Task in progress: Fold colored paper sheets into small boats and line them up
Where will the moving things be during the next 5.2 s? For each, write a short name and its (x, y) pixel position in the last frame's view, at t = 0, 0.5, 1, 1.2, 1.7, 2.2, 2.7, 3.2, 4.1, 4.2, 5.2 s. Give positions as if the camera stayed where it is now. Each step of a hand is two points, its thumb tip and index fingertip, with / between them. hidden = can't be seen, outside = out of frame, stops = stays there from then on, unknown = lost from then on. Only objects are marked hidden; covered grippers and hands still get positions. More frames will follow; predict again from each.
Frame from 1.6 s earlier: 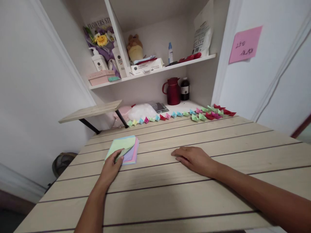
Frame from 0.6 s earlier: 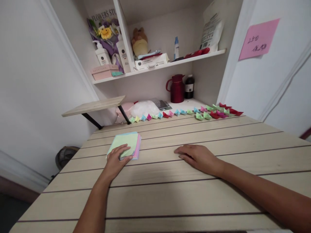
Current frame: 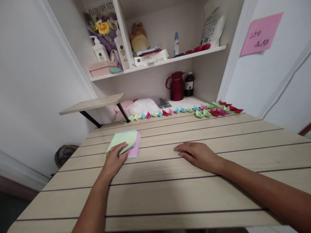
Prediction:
purple paper sheet: hidden (119, 139) (175, 155) (180, 158) (180, 156) (177, 145) (176, 146) (176, 149) (177, 148) (176, 148) (176, 146)
bunch of green and purple paper sheets: (123, 141) (116, 136) (171, 154) (177, 156) (177, 155) (175, 144) (174, 147) (173, 149) (175, 148) (174, 148) (174, 146)
left hand: (128, 151)/(128, 145) (106, 143)/(107, 139) (156, 139)/(157, 138) (163, 142)/(163, 141) (161, 145)/(164, 147) (117, 129)/(118, 131) (132, 126)/(132, 132) (135, 133)/(134, 134) (114, 130)/(116, 135) (113, 130)/(115, 135) (130, 124)/(134, 122)
right hand: (182, 153)/(175, 151) (181, 151)/(173, 144) (191, 132)/(175, 132) (188, 133)/(175, 135) (184, 148)/(176, 144) (181, 137)/(175, 135) (181, 136)/(174, 136) (181, 138)/(174, 137) (181, 139)/(175, 137) (181, 139)/(175, 137) (184, 134)/(177, 134)

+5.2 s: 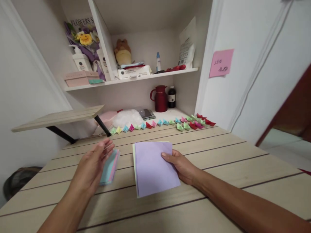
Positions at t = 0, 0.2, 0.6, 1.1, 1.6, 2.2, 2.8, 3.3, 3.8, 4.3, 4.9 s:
purple paper sheet: (155, 168) (159, 162) (158, 163) (154, 164) (151, 173) (159, 175) (156, 168) (159, 170) (157, 170) (156, 163) (148, 163)
bunch of green and purple paper sheets: (153, 168) (157, 162) (156, 162) (149, 163) (135, 168) (141, 171) (137, 166) (106, 157) (101, 166) stops
left hand: (103, 145)/(110, 142) (127, 150)/(134, 149) (144, 158)/(151, 156) (144, 162)/(146, 173) (129, 158)/(137, 159) (137, 161)/(138, 171) (141, 164)/(139, 169) (96, 154)/(99, 159) (71, 165)/(58, 160) (131, 155)/(124, 145) (138, 159)/(119, 143)
right hand: (162, 155)/(157, 153) (165, 150)/(161, 151) (165, 150)/(161, 152) (156, 147)/(156, 150) (155, 157)/(158, 153) (159, 152)/(160, 149) (161, 150)/(163, 149) (161, 149)/(163, 148) (162, 149)/(163, 148) (164, 143)/(166, 143) (163, 143)/(160, 137)

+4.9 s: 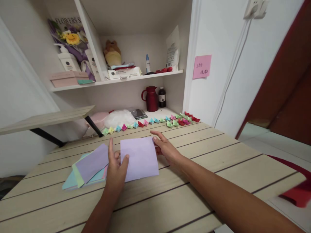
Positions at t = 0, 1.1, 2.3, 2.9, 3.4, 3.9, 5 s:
purple paper sheet: (139, 158) (140, 163) (140, 157) (147, 158) (159, 166) (157, 164) (155, 163)
left hand: (129, 155)/(111, 141) (133, 154)/(127, 145) (134, 160)/(132, 144) (138, 164)/(138, 151) (145, 173)/(158, 170) (145, 176)/(160, 173) (146, 176)/(159, 173)
right hand: (153, 138)/(150, 133) (143, 155)/(145, 151) (150, 155)/(144, 135) (148, 151)/(146, 151) (166, 161)/(160, 166) (164, 160)/(164, 160) (163, 163)/(168, 159)

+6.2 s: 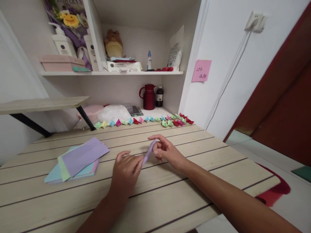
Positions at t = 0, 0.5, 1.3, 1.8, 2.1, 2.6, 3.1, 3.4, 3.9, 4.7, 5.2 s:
purple paper sheet: (149, 152) (159, 153) (158, 164) (152, 160) (151, 160) (148, 160) (149, 159) (147, 160) (145, 162) (142, 142) (137, 144)
left hand: (141, 161)/(145, 160) (140, 161)/(144, 162) (139, 174)/(152, 169) (139, 172)/(149, 166) (138, 172)/(150, 168) (138, 173)/(151, 165) (141, 175)/(153, 167) (141, 175)/(154, 169) (143, 174)/(153, 173) (136, 154)/(133, 148) (134, 153)/(133, 153)
right hand: (153, 153)/(150, 142) (156, 147)/(153, 148) (156, 154)/(151, 150) unknown

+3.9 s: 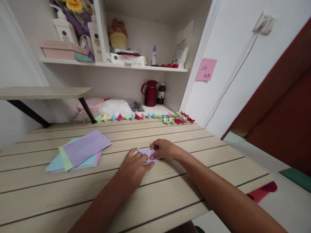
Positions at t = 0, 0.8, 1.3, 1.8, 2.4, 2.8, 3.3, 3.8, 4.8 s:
purple paper sheet: (148, 155) (146, 136) (142, 137) (145, 141) (142, 144) (141, 144) (141, 147) (142, 146) (147, 161)
left hand: (146, 167)/(155, 166) (140, 147)/(136, 142) (139, 146)/(136, 146) (138, 145)/(136, 152) (136, 144)/(133, 144) (134, 144)/(133, 148) (135, 146)/(131, 154) (136, 146)/(132, 154) (143, 152)/(143, 147)
right hand: (152, 161)/(154, 153) (148, 136)/(154, 139) (145, 138)/(150, 141) (157, 128)/(146, 130) (144, 142)/(148, 144) (144, 144)/(147, 145) (153, 136)/(146, 128) (147, 143)/(144, 130) (148, 155)/(145, 147)

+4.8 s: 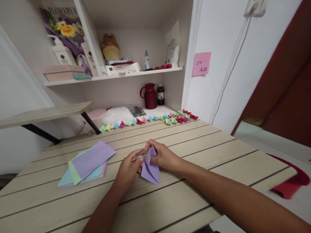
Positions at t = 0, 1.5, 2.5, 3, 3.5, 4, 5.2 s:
purple paper sheet: (150, 167) (150, 175) (150, 176) (151, 176) (151, 179) (147, 179) (142, 165)
left hand: (145, 159)/(145, 153) (142, 170)/(144, 167) (144, 170)/(141, 176) (143, 173)/(139, 173) (141, 172)/(147, 173) (140, 173)/(140, 165) (139, 158)/(139, 161)
right hand: (151, 161)/(147, 153) (158, 172)/(149, 169) (152, 169)/(157, 171) (155, 168)/(151, 163) (152, 170)/(152, 164) (149, 173)/(148, 168) (145, 152)/(143, 147)

